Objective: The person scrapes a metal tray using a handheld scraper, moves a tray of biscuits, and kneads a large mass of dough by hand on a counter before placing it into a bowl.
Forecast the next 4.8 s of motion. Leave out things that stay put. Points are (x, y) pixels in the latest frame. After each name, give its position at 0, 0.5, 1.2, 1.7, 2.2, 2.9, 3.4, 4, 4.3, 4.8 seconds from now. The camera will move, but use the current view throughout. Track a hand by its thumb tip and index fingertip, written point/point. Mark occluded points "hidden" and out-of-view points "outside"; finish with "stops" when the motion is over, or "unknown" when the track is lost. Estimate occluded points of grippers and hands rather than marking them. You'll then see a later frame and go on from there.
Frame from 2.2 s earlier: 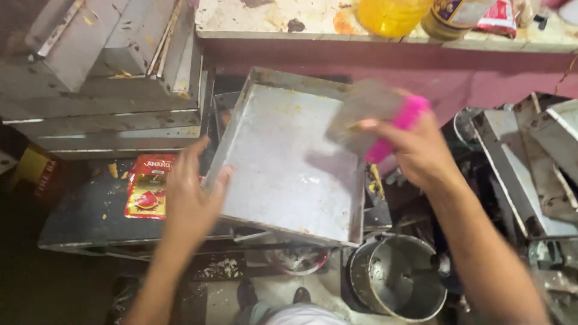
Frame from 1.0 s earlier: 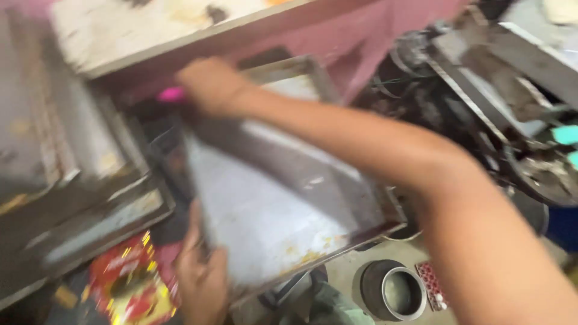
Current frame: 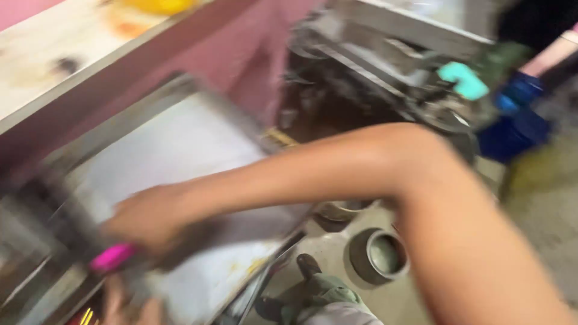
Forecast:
metal scraper with pink handle: (119, 264) (103, 123) (111, 124) (91, 133) (110, 133) (141, 224) (138, 152) (150, 122) (245, 241) (175, 101)
shiny metal baking tray: (185, 194) (224, 194) (216, 189) (214, 181) (218, 185) (211, 191) (211, 196) (208, 197) (193, 193) (206, 198)
left hand: (171, 287)/(150, 260) (175, 287)/(130, 253) (166, 284)/(115, 253) (158, 265)/(124, 235) (158, 265)/(126, 233) (117, 265)/(134, 239) (143, 263)/(120, 239) (152, 279)/(119, 242) (142, 273)/(111, 238) (151, 278)/(107, 242)
right hand: (154, 238)/(137, 222) (106, 122)/(103, 110) (110, 129)/(117, 116) (107, 127)/(107, 122) (116, 121)/(114, 113) (143, 226)/(150, 207) (143, 166)/(155, 148) (154, 123)/(159, 112) (239, 220)/(236, 209) (178, 112)/(190, 97)

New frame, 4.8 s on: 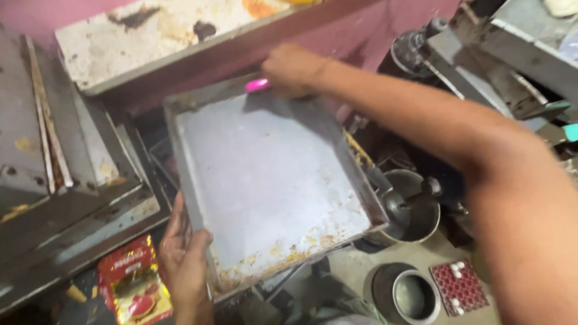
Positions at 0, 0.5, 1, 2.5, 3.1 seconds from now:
metal scraper with pink handle: (269, 90) (319, 211) (313, 206) (308, 205) (465, 225)
shiny metal baking tray: (271, 185) (266, 179) (268, 184) (280, 211) outside
left hand: (209, 238)/(184, 194) (207, 235)/(187, 191) (207, 231)/(187, 191) (204, 265)/(190, 219) outside
right hand: (268, 100)/(282, 90) (324, 215)/(332, 203) (295, 218)/(313, 223) (309, 235)/(306, 217) (462, 224)/(462, 217)

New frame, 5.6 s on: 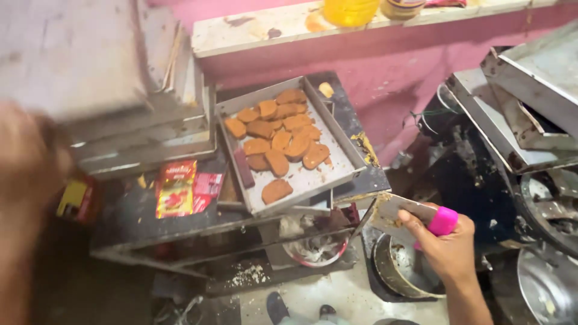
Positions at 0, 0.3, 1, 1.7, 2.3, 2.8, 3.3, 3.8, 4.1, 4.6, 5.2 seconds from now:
metal scraper with pink handle: (411, 219) (460, 187) (279, 78) (229, 210) (258, 177) (259, 83) (292, 192) (287, 93) (308, 181) (320, 122) (244, 181)
stained metal baking tray: hidden (237, 169) (289, 147) (281, 138) (291, 144) (296, 149) (287, 148) (291, 152) (288, 153) (290, 150) (283, 143)
right hand: (405, 217)/(406, 210) (448, 178)/(460, 169) (280, 88)/(286, 81) (240, 190)/(238, 188) (267, 160)/(267, 157) (259, 82)/(268, 76) (300, 184)/(300, 178) (293, 99)/(297, 95) (311, 173)/(318, 167) (322, 129)/(330, 126) (240, 170)/(256, 179)

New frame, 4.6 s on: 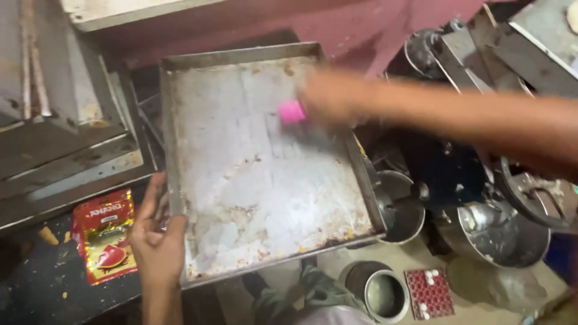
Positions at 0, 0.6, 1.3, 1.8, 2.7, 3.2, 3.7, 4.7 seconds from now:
metal scraper with pink handle: (300, 119) (195, 245) (365, 324) (459, 314) outside outside outside hidden
stained metal baking tray: (266, 162) (260, 162) (238, 176) outside hidden hidden hidden hidden
left hand: (181, 220)/(158, 178) (162, 197)/(157, 170) (177, 246)/(164, 208) outside unknown
right hand: (305, 129)/(314, 123) (206, 212)/(235, 223) (351, 239)/(329, 215) (428, 246)/(406, 230) outside outside outside unknown

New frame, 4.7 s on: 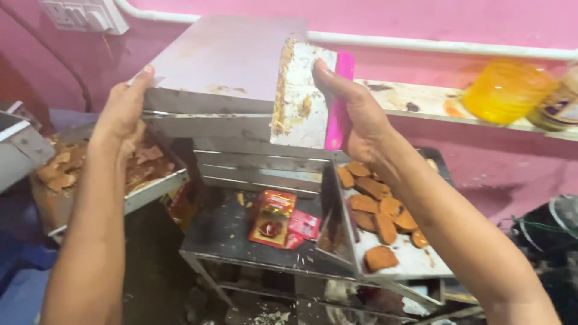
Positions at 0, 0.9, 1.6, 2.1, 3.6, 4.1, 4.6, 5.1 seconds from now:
metal scraper with pink handle: (310, 97) (395, 134) (249, 231) (301, 254) hidden hidden hidden hidden
left hand: (149, 68)/(155, 83) (209, 150)/(198, 129) (239, 254)/(237, 253) (396, 324)/(372, 270) outside unknown
right hand: (326, 68)/(309, 73) (412, 131)/(387, 126) (321, 290)/(304, 277) outside unknown

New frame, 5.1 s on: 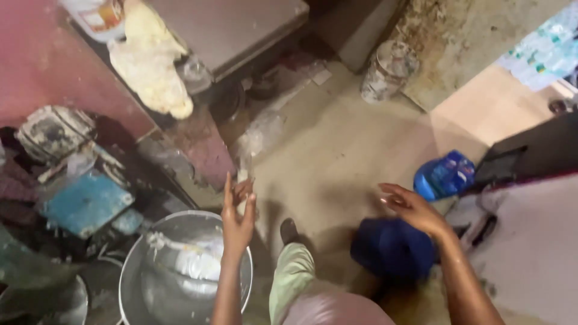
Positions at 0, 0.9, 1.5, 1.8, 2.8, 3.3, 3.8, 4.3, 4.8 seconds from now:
large dull metal tray: (226, 25) (233, 5) outside outside outside outside outside outside outside
left hand: (252, 201)/(226, 178) (187, 52)/(184, 62) (184, 39)/(194, 61) (182, 31)/(191, 55) outside outside outside outside outside
right hand: (384, 210)/(379, 195) (336, 2)/(329, 4) outside/(294, 1) outside outside/(304, 4) outside outside outside outside

